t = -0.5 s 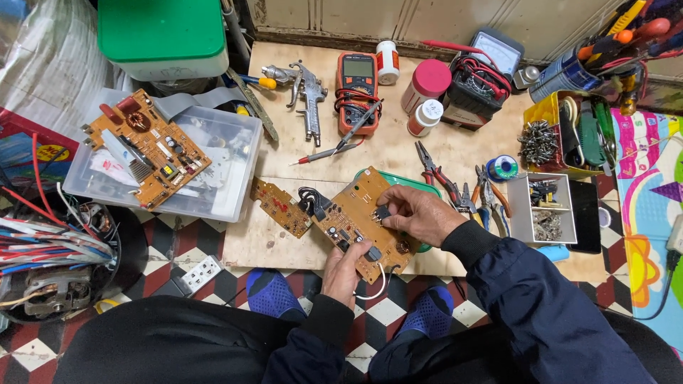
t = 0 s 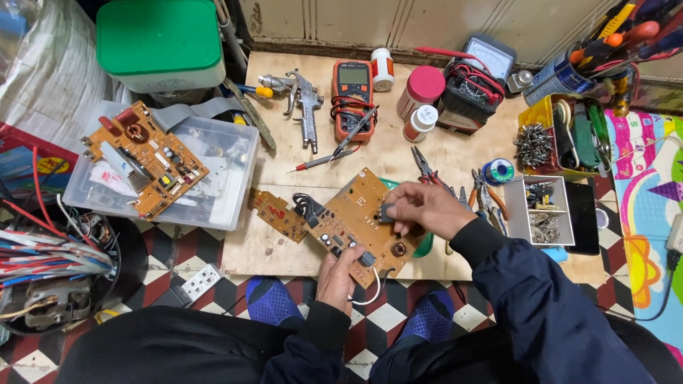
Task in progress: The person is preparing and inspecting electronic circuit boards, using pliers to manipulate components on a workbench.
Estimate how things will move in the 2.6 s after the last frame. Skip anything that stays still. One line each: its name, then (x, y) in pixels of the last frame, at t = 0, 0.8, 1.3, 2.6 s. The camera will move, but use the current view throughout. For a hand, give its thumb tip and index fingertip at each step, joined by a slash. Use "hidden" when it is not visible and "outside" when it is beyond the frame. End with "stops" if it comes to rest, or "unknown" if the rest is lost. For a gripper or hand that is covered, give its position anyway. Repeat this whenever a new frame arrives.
large circuit board with brown top and green underside: (361, 226) (423, 227) (356, 211) (370, 212)
small black block component: (386, 212) (437, 124) (383, 129) (416, 171)
small narrow brown circuit board: (279, 214) (326, 238) (419, 311) (403, 291)
left hand: (357, 248)/(350, 253) (359, 264)/(387, 241) (332, 280)/(392, 285) (359, 244)/(352, 242)
right hand: (393, 211)/(391, 202) (467, 118)/(449, 117) (399, 110)/(406, 122) (418, 156)/(419, 167)

